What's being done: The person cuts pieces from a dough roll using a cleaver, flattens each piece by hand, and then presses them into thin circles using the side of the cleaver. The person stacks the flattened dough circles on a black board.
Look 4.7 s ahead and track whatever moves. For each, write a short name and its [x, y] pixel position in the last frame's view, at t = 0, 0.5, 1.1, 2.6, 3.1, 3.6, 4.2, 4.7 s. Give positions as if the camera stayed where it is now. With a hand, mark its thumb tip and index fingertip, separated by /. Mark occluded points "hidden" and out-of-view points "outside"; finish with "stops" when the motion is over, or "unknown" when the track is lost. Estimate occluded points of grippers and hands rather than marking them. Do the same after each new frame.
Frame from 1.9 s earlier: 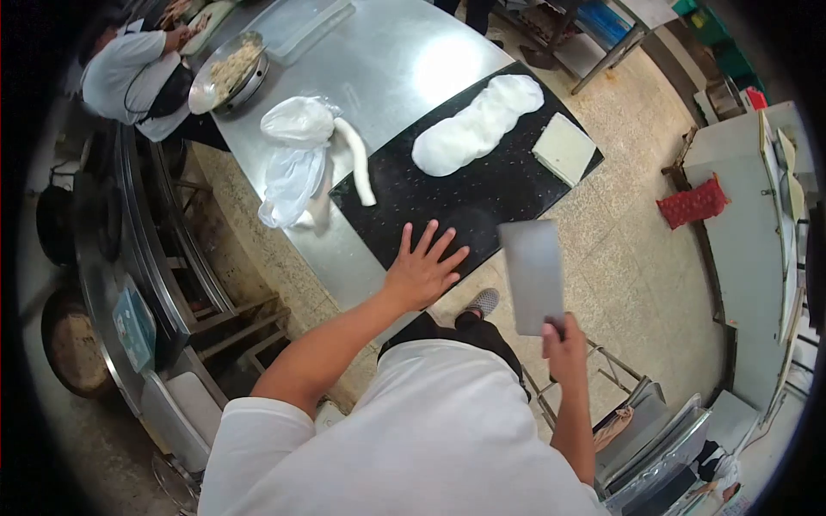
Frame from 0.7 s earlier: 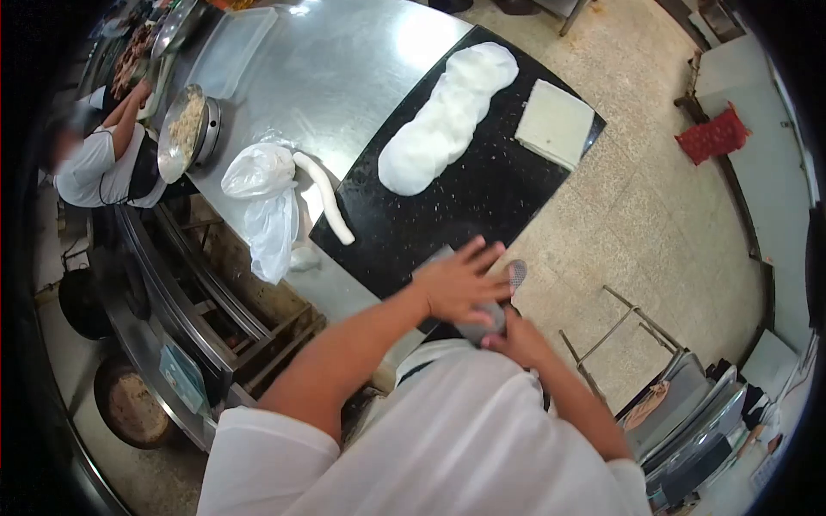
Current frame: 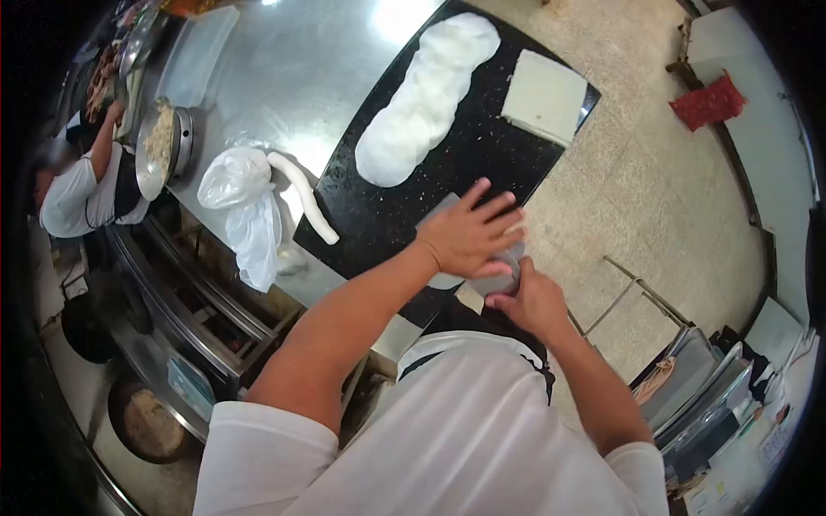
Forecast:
steel cleaver with black handle: [475, 250] [480, 261] [482, 246] [426, 239] [521, 217] [581, 202] [445, 183] [429, 185]
white dough piece: [443, 276] [443, 276] [443, 276] [427, 261] [458, 205] hidden hidden hidden
left hand: [505, 267]/[520, 228] [509, 292]/[524, 255] [519, 262]/[533, 224] [420, 258]/[413, 241] [453, 184]/[440, 156] [373, 49]/[362, 37] [356, 181]/[346, 169] [363, 176]/[349, 167]
right hand: [493, 298]/[520, 265] [496, 316]/[522, 285] [505, 294]/[528, 266] [470, 273]/[481, 250] [560, 253]/[567, 234] [589, 255]/[593, 252] [481, 223]/[493, 210] [461, 225]/[477, 214]

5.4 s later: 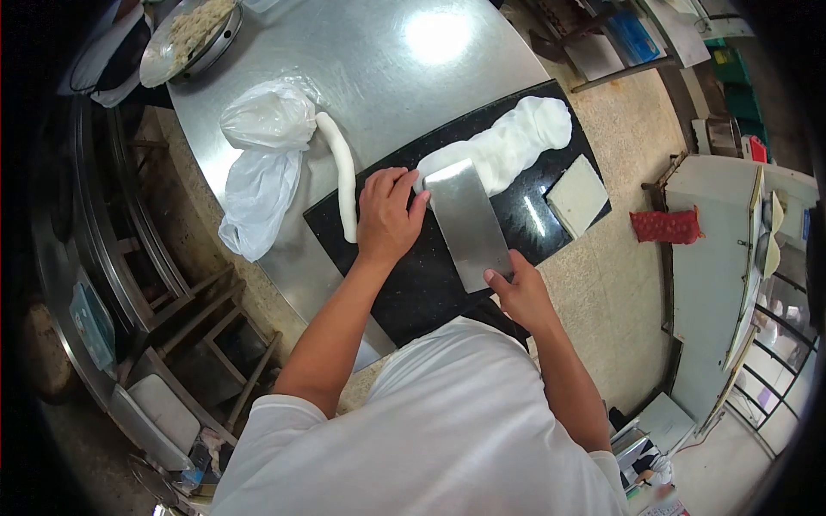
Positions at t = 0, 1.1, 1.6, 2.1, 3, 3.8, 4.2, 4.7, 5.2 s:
steel cleaver with black handle: [469, 226] [529, 267] [578, 232] [460, 277] [494, 332] [435, 331] [454, 314] [456, 297] [466, 280]
left hand: [425, 193]/[416, 175] [341, 252]/[341, 240] [308, 320]/[299, 323] [360, 225]/[335, 222] [430, 317]/[437, 292] [463, 332]/[486, 303] [472, 315]/[500, 286] [482, 312]/[508, 284] [489, 298]/[513, 267]
right hand: [487, 270]/[497, 264] [550, 319]/[554, 310] [564, 261]/[559, 264] [477, 328]/[478, 327] [503, 378]/[510, 374] [450, 347]/[454, 339] [463, 342]/[475, 320] [458, 341]/[480, 317] [466, 328]/[492, 304]

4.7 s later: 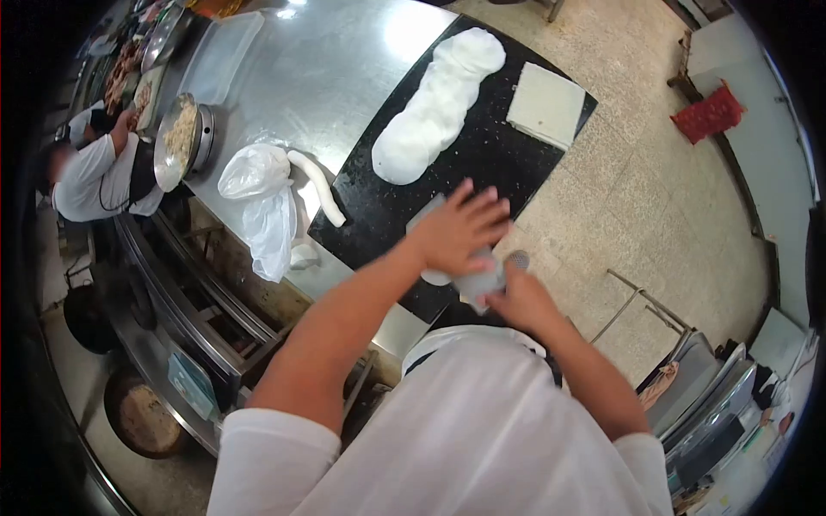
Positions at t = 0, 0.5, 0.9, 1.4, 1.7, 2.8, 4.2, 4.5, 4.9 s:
steel cleaver with black handle: [462, 255] [464, 235] [472, 222] [485, 235] [453, 276] [483, 207] [376, 238] [353, 259] [502, 280]
long white dough roll: [320, 184] [320, 184] [320, 184] [320, 184] [320, 184] [320, 184] [322, 208] [329, 216] [329, 216]
white dough piece: [436, 273] [436, 273] [436, 273] [436, 273] [437, 269] [442, 251] [379, 157] stops
left hand: [490, 262]/[508, 224] [493, 245]/[506, 204] [504, 232]/[515, 194] [517, 251]/[532, 212] [484, 287]/[501, 247] [436, 247]/[429, 228] [343, 247]/[328, 244] [342, 258]/[333, 256] [443, 278]/[432, 264]
right hand: [483, 300]/[504, 270] [485, 284]/[508, 252] [492, 269]/[518, 235] [508, 280]/[530, 244] [474, 315]/[492, 285] [502, 256]/[519, 239] [430, 278]/[436, 272] [409, 286]/[411, 281] [537, 318]/[540, 308]

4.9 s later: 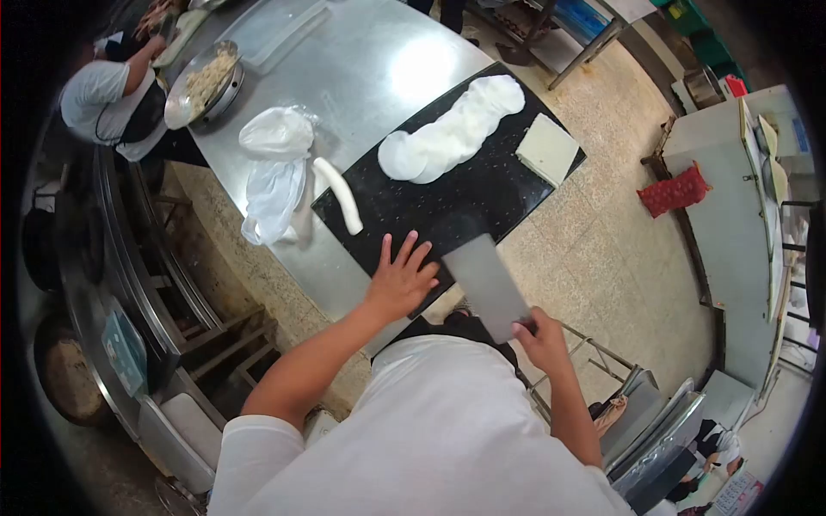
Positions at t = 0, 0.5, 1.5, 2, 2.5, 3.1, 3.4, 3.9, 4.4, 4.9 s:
steel cleaver with black handle: [488, 286] [549, 175] [463, 241] [470, 244] [475, 247] [486, 239] [452, 279] [487, 258] [484, 219] [490, 255]
white dough piece: hidden hidden [445, 258] [445, 258] [445, 258] [445, 258] [445, 258] [445, 258] [442, 248] [404, 166]
left hand: [434, 277]/[426, 263] [484, 247]/[489, 211] [482, 254]/[502, 229] [492, 259]/[509, 231] [502, 263]/[516, 232] [513, 254]/[526, 223] [469, 291]/[491, 257] [496, 221]/[481, 197] [447, 236]/[445, 223] [389, 153]/[380, 145]
right hand: [517, 323]/[519, 316] [553, 197]/[547, 208] [473, 277]/[496, 259] [482, 283]/[509, 260] [486, 292]/[509, 271] [500, 275]/[519, 256] [458, 314]/[475, 294] [477, 302]/[502, 292] [491, 265]/[506, 256] [520, 285]/[525, 271]

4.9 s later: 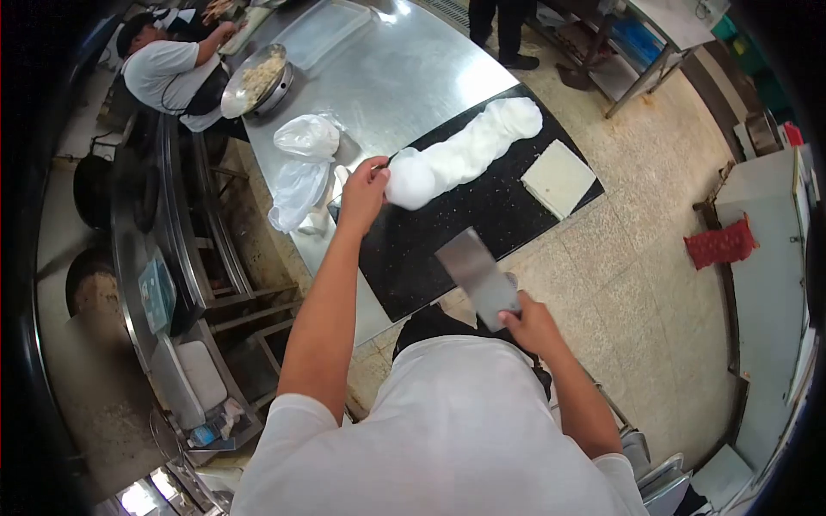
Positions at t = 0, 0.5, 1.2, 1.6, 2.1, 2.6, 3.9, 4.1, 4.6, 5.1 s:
steel cleaver with black handle: [479, 277] [559, 203] [374, 262] [513, 301] [516, 237] [456, 259] [464, 279] [468, 244] [478, 252] [479, 253]
white dough piece: hidden hidden [335, 247] [360, 252] [394, 260] [430, 267] stops
left hand: [390, 169]/[387, 160] [368, 225]/[347, 224] [343, 243]/[339, 243] [443, 287]/[450, 258] [474, 273]/[487, 237] [484, 258]/[505, 229] [484, 302]/[503, 276] [492, 258]/[513, 230] [501, 271]/[521, 242] [496, 261]/[523, 233]
right hand: [501, 313]/[512, 300] [550, 231]/[548, 238] [408, 297]/[412, 289] [510, 348]/[515, 350] [512, 274]/[515, 279] [462, 285]/[478, 281] [457, 328]/[489, 311] [468, 294]/[498, 274] [479, 302]/[508, 282] [480, 285]/[510, 268]

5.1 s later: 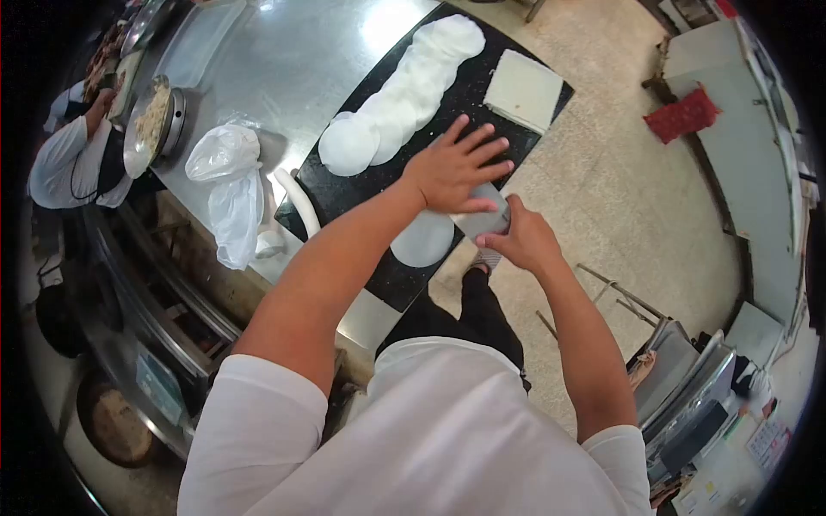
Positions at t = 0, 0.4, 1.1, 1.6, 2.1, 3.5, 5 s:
steel cleaver with black handle: [467, 200] [464, 303] [444, 244] [539, 94] [351, 253] [485, 208] [452, 184]
white dough piece: [422, 236] [422, 236] [386, 219] [345, 151] stops
left hand: [491, 202]/[510, 161] [449, 249]/[432, 223] [361, 198]/[355, 179] [314, 225]/[288, 226] [314, 242]/[300, 239] [474, 228]/[469, 182] [482, 193]/[497, 153]
right hand: [481, 235]/[506, 205] [478, 340]/[502, 321] [485, 269]/[491, 244] [539, 139]/[535, 144] [400, 272]/[402, 265] [512, 251]/[522, 251] [467, 240]/[493, 206]

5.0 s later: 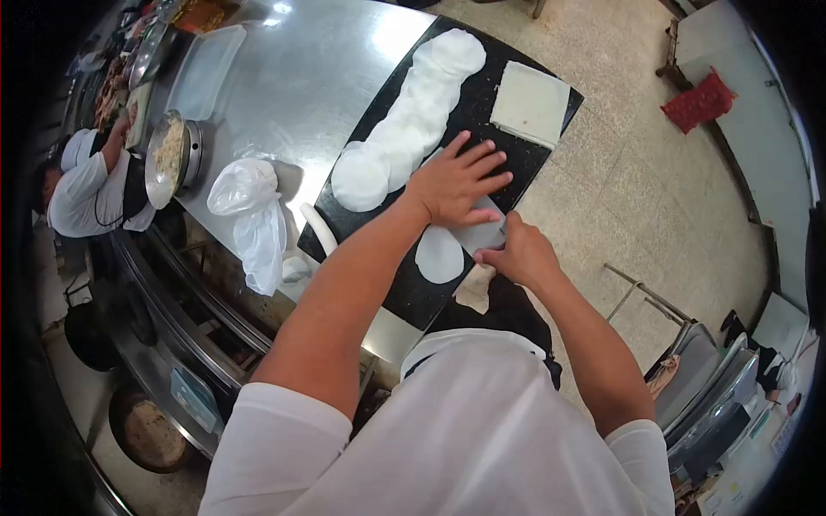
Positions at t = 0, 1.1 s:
steel cleaver with black handle: [465, 206] [480, 212]
left hand: [494, 215]/[507, 172] [516, 213]/[524, 172]
right hand: [482, 260]/[507, 224] [504, 259]/[527, 225]

